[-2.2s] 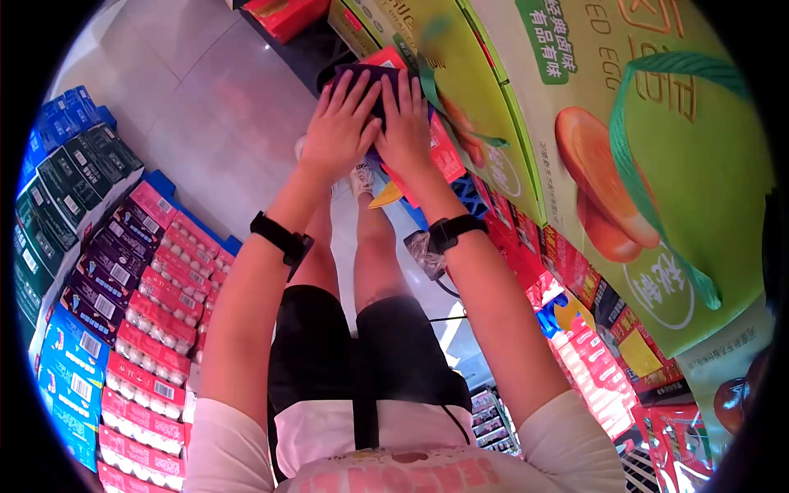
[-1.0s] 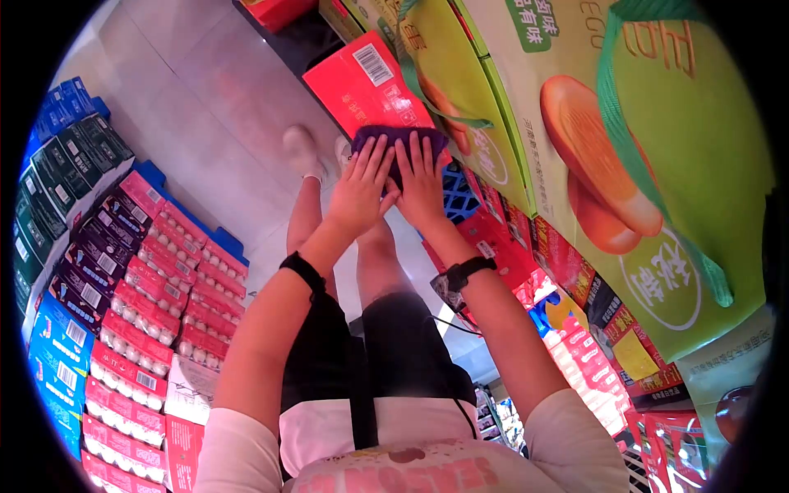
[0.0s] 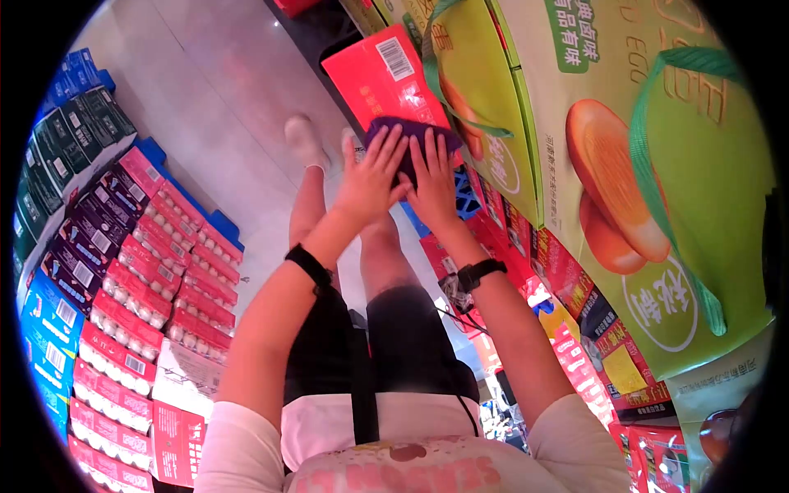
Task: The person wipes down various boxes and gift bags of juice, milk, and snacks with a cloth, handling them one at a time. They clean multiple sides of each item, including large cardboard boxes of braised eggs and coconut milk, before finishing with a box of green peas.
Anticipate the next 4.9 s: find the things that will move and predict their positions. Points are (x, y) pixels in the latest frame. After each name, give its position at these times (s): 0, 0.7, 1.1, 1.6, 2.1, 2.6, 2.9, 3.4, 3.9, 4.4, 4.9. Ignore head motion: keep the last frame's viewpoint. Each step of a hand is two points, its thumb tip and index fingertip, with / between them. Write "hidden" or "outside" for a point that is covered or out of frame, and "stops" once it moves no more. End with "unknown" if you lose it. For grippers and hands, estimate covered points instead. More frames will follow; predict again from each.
purple cloth: (412, 143) (401, 133) (391, 110) (397, 132) (372, 93) (393, 140) (378, 83) (412, 146) (369, 63) (403, 128) (346, 72)
left hand: (407, 179)/(402, 136) (400, 173)/(395, 127) (389, 142)/(382, 97) (379, 157)/(390, 119) (363, 113)/(366, 73) (385, 171)/(384, 132) (382, 107)/(379, 69) (407, 178)/(410, 140) (379, 94)/(365, 55) (403, 162)/(408, 126) (357, 104)/(333, 72)

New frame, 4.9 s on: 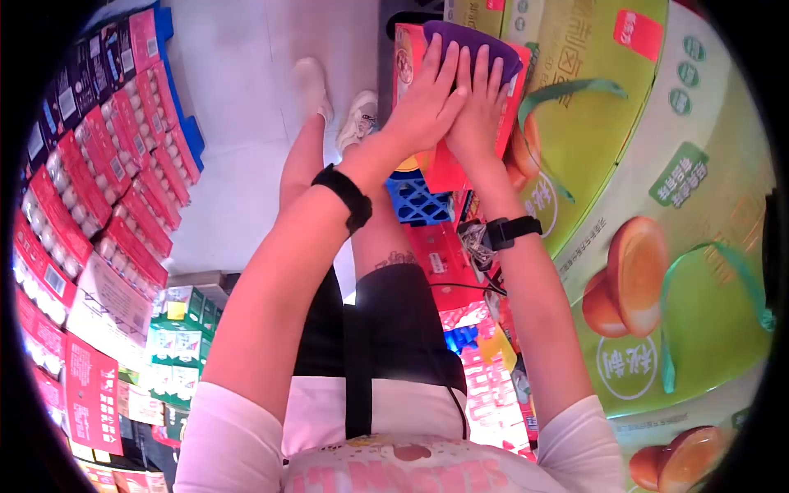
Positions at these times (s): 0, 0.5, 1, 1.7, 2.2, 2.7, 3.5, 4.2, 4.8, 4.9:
purple cloth: (469, 57) (435, 103) (427, 119) (413, 124) (409, 76) (431, 126) (362, 101) hidden hidden hidden
left hand: (463, 92)/(456, 48) (410, 103)/(422, 102) (403, 119)/(421, 118) (399, 118)/(416, 120) (398, 81)/(403, 73) (427, 132)/(419, 125) (380, 137)/(415, 134) unknown
right hand: (444, 90)/(462, 50) (421, 122)/(417, 95) (423, 138)/(412, 113) unknown

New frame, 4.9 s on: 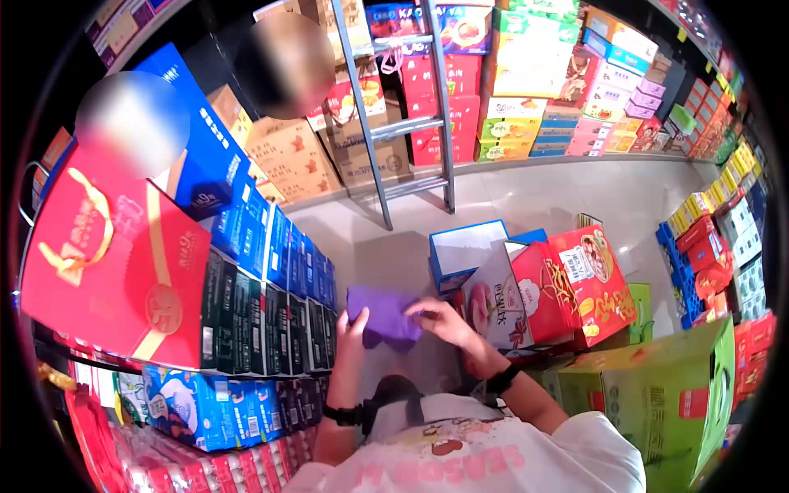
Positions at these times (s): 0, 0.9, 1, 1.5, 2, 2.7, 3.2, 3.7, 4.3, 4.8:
purple cloth: (383, 314) (415, 117) (417, 114) (474, 92) (534, 70) (510, 46) (520, 37) (524, 21) (524, 22) (515, 37)
left hand: (365, 306)/(365, 295) (404, 111)/(405, 110) (408, 107)/(409, 106) (463, 83)/(469, 72) (523, 65)/(528, 63) (505, 51)/(504, 43) (512, 40)/(512, 33) (519, 25)/(517, 19) (526, 28)/(522, 18) (514, 46)/(509, 35)
right hand: (416, 318)/(407, 310) (435, 119)/(430, 118) (438, 114)/(433, 112) (487, 104)/(487, 98) (542, 79)/(544, 71) (520, 51)/(517, 40) (532, 43)/(527, 33) (537, 30)/(536, 18) (529, 30)/(527, 20) (519, 40)/(516, 30)

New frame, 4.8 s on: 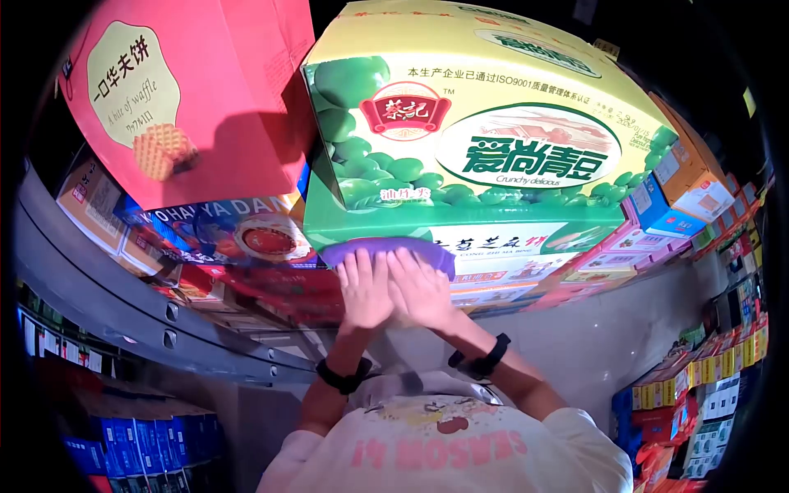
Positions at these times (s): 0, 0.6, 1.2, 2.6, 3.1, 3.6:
purple cloth: (387, 259) (437, 246) (538, 237) (473, 260) (403, 272) (531, 267)
left hand: (389, 274)/(374, 247) (436, 271)/(432, 236) (533, 258)/(556, 231) (470, 283)/(468, 250) (419, 292)/(397, 262) (524, 294)/(536, 264)
right hand: (392, 279)/(387, 252) (439, 273)/(442, 242) (533, 260)/(555, 231) (472, 287)/(482, 253) (411, 303)/(408, 269) (525, 291)/(539, 260)

